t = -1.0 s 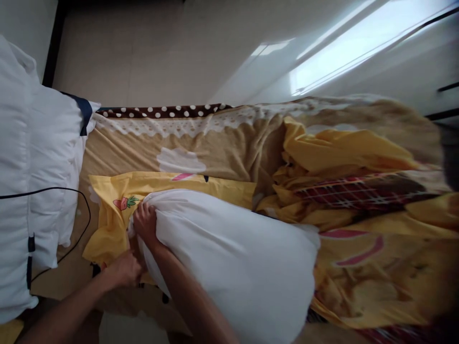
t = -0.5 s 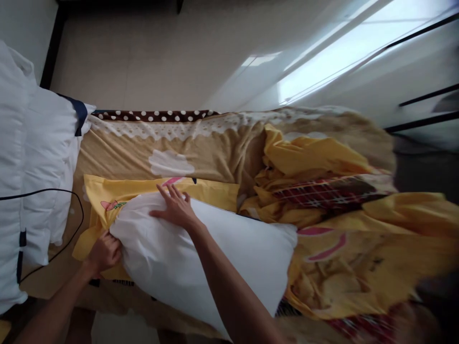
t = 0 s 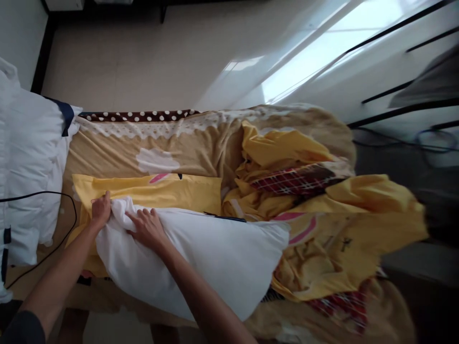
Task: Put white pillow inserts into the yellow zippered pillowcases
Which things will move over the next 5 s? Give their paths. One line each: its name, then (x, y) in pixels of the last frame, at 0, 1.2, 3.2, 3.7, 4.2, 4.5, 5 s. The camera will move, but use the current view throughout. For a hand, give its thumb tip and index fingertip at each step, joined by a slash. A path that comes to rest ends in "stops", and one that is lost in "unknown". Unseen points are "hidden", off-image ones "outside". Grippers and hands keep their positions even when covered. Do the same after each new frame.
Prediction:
white pillow insert: (192, 256) (190, 249) (189, 228) (184, 227) (190, 230) (181, 229) (170, 245)
yellow pillowcase with carrot print: (147, 195) (140, 190) hidden (98, 205) (101, 204) (105, 208) (121, 191)
left hand: (108, 200)/(111, 199) (119, 193)/(124, 188) unknown
right hand: (127, 231)/(125, 213) (120, 216)/(117, 216) (118, 241)/(110, 240) (115, 243)/(108, 225) (101, 230)/(98, 228) (161, 217)/(162, 206) (165, 216)/(171, 207)

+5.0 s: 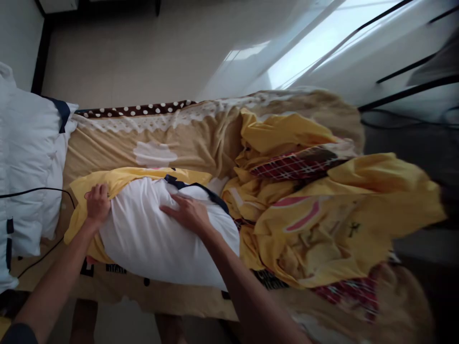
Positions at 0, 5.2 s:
white pillow insert: (166, 232) outside
yellow pillowcase with carrot print: (118, 183) outside
left hand: (105, 193)/(108, 185) outside
right hand: (161, 205)/(167, 196) outside/(150, 321)

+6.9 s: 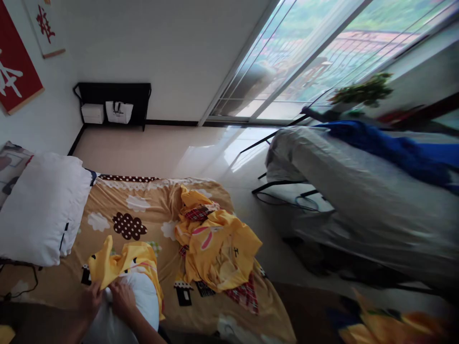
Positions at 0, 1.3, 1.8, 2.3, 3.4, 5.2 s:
white pillow insert: (128, 308) hidden (127, 299) (122, 295) (115, 286) (120, 268)
yellow pillowcase with carrot print: (124, 261) (131, 256) (129, 254) (128, 252) (124, 251) (122, 236)
left hand: (100, 289)/(106, 284) (118, 275)/(123, 270) unknown

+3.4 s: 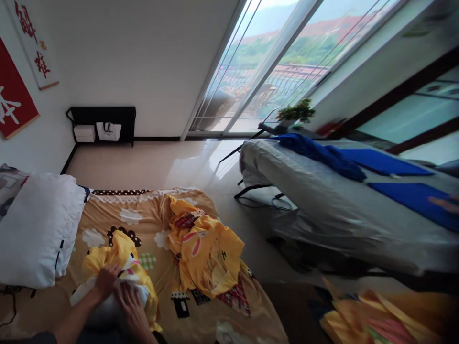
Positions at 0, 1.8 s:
white pillow insert: (111, 301) (116, 280)
yellow pillowcase with carrot print: (118, 260) (119, 246)
left hand: (115, 277)/(121, 273) (82, 269)/(88, 265)
right hand: (121, 310)/(116, 289) (145, 269)/(142, 268)

